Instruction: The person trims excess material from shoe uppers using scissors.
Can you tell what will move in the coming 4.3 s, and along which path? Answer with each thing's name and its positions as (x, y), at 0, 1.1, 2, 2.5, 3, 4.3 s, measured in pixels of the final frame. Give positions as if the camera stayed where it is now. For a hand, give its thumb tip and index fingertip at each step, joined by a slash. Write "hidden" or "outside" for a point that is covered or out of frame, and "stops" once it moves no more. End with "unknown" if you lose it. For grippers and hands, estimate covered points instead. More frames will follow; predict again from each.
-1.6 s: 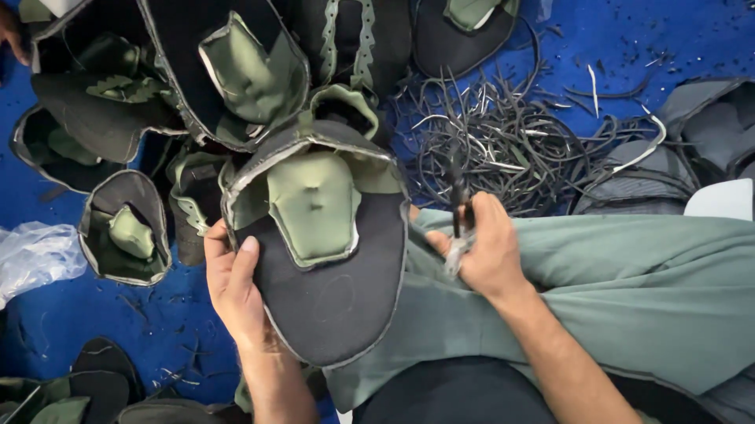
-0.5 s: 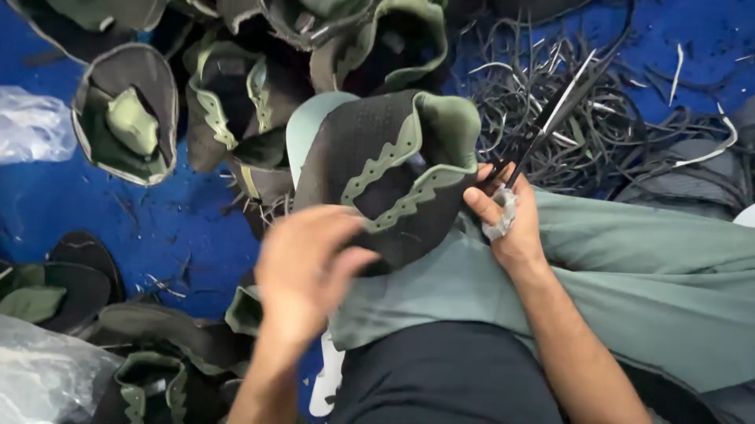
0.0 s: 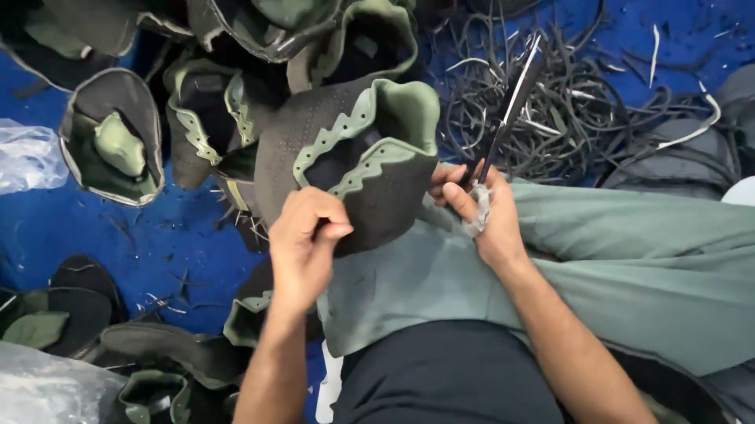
black-handled scissors: (498, 139) (463, 121) (542, 139) (483, 145) (499, 140) (530, 143)
black and green shoe upper: (348, 165) (344, 158) (372, 161) (373, 162) (382, 154) (354, 137)
left hand: (343, 222)/(337, 223) (314, 191)/(307, 193) (315, 199)/(264, 163) (404, 267)/(403, 236) (361, 219)/(362, 201) (292, 170)/(278, 147)
right hand: (446, 188)/(450, 180) (431, 153)/(448, 136) (447, 195)/(471, 162) (439, 182)/(447, 172) (445, 182)/(455, 167) (467, 174)/(483, 170)

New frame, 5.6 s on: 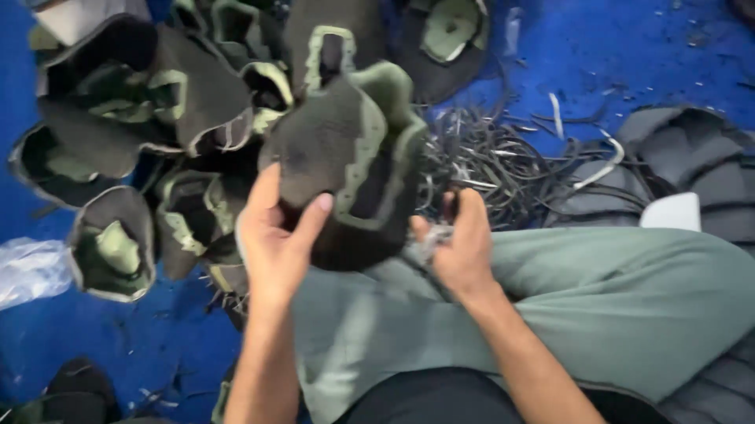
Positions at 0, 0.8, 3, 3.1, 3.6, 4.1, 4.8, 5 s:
black-handled scissors: (451, 203) (469, 200) (480, 200) (482, 202) (494, 197) (450, 237) (419, 183) (435, 144)
black and green shoe upper: hidden hidden hidden (328, 56) (344, 60) (373, 73) (311, 76) (317, 81)
left hand: (327, 198)/(303, 155) outside unknown
right hand: (415, 216)/(444, 205) (482, 178)/(475, 180) (488, 178)/(480, 187) (486, 181)/(478, 191) (471, 206)/(461, 214) (453, 257)/(442, 271) (466, 215)/(397, 250) (441, 193)/(425, 215)

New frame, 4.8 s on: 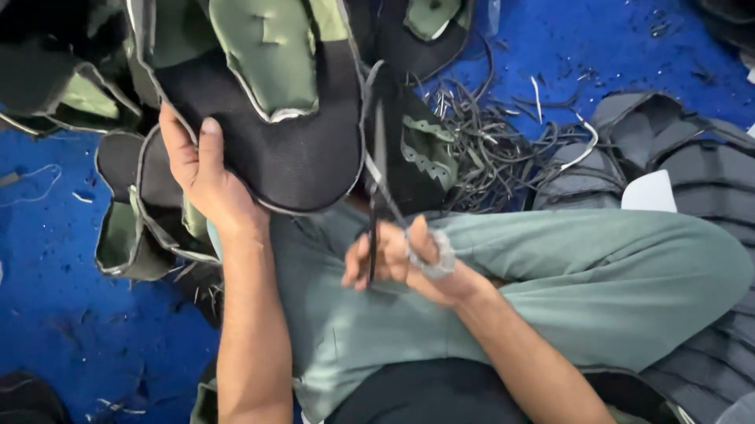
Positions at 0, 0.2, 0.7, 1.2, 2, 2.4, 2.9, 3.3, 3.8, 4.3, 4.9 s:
black-handled scissors: (377, 194) (391, 157) (418, 173) (405, 211) (359, 308) (339, 299) (330, 298) (306, 288) (317, 281) (319, 287) (321, 286)
black and green shoe upper: (265, 88) (272, 93) (224, 168) (295, 231) (281, 211) (279, 212) (283, 221) (277, 219) (277, 222) (277, 222) (285, 217)
left hand: (217, 126)/(180, 87) (225, 130)/(192, 97) (180, 204)/(153, 170) (251, 290)/(207, 276) (261, 264)/(257, 262) (247, 267)/(244, 267) (241, 254)/(232, 254) (229, 261)/(230, 263) (216, 245)/(166, 231) (199, 220)/(134, 198) (246, 202)/(201, 176)
right hand: (424, 223)/(358, 262) (398, 204)/(384, 226) (399, 221)/(396, 230) (351, 263)/(364, 238) (407, 352)/(398, 350) (382, 337)/(393, 346) (382, 332)/(374, 350) (361, 314)/(361, 337) (352, 323)/(368, 332) (352, 329)/(363, 334) (347, 331)/(357, 333)

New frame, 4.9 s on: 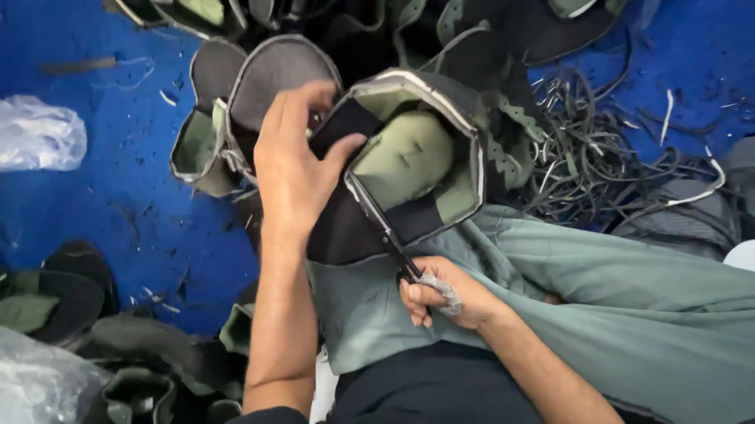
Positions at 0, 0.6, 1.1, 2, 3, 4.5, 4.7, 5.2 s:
black-handled scissors: (389, 241) (385, 242) (497, 236) (403, 258) (396, 252) (480, 177) (497, 182) (498, 172)
black and green shoe upper: (399, 163) (383, 164) (354, 122) (349, 143) (357, 145) (331, 168) (286, 133) (376, 162)
left hand: (354, 135)/(321, 94) (299, 153)/(288, 136) (343, 250)/(346, 222) (333, 210)/(320, 210) (331, 209)/(319, 209) (293, 210)/(264, 191) (332, 276)/(334, 253) (293, 263)/(303, 222)
right hand: (408, 293)/(412, 297) (410, 302)/(412, 304) (490, 317)/(461, 299) (454, 313)/(438, 319) (454, 294)/(434, 308) (454, 246)/(446, 235) (443, 258)/(436, 218) (424, 211)/(438, 183)

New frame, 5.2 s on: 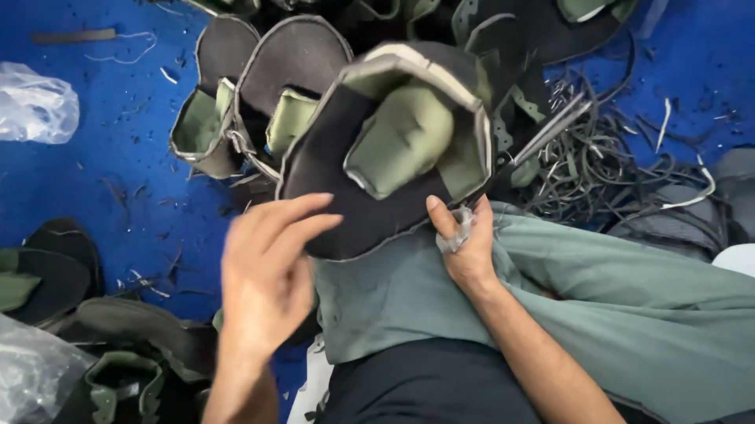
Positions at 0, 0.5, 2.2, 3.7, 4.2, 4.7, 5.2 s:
black-handled scissors: (507, 167) (507, 164) (582, 204) (541, 140) (511, 162) (489, 212) (440, 254)
black and green shoe upper: hidden hidden hidden (378, 110) (389, 139) stops
left hand: (304, 241)/(320, 198) (361, 232)/(353, 219) unknown
right hand: (432, 203)/(447, 176) (444, 196)/(455, 165) (550, 189)/(539, 189) (530, 172)/(493, 175) (452, 204)/(466, 188) (458, 264)/(468, 261) (507, 300)/(470, 315)

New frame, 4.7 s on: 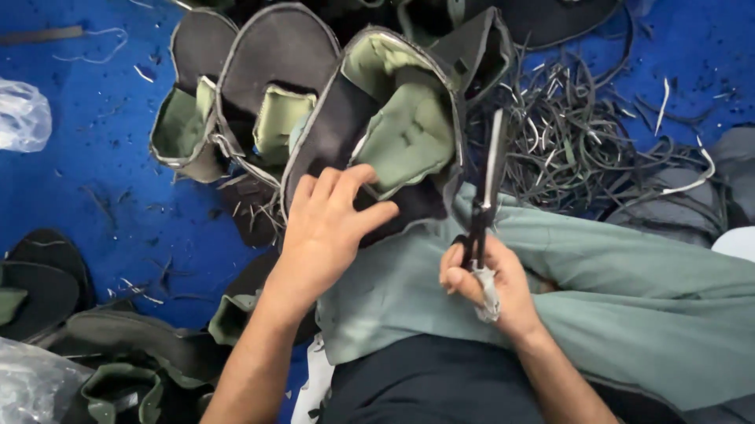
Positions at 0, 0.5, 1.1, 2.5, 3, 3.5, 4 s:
black-handled scissors: (481, 214) (430, 260) (428, 237) (467, 262) (520, 248) (404, 237) (391, 230)
black and green shoe upper: (377, 135) (380, 138) (383, 136) (369, 120) (354, 133) (358, 130) (364, 129)
left hand: (367, 224)/(390, 209) (353, 177)/(352, 176) (342, 178)/(337, 160) (325, 246)/(346, 219) (321, 243)/(327, 212) (330, 180)/(314, 175) (316, 176)/(311, 178)
right hand: (449, 269)/(460, 266) (501, 311)/(462, 323) (484, 290)/(450, 307) (493, 337)/(457, 316) (537, 328)/(474, 312) (450, 293)/(427, 300) (446, 268)/(434, 288)

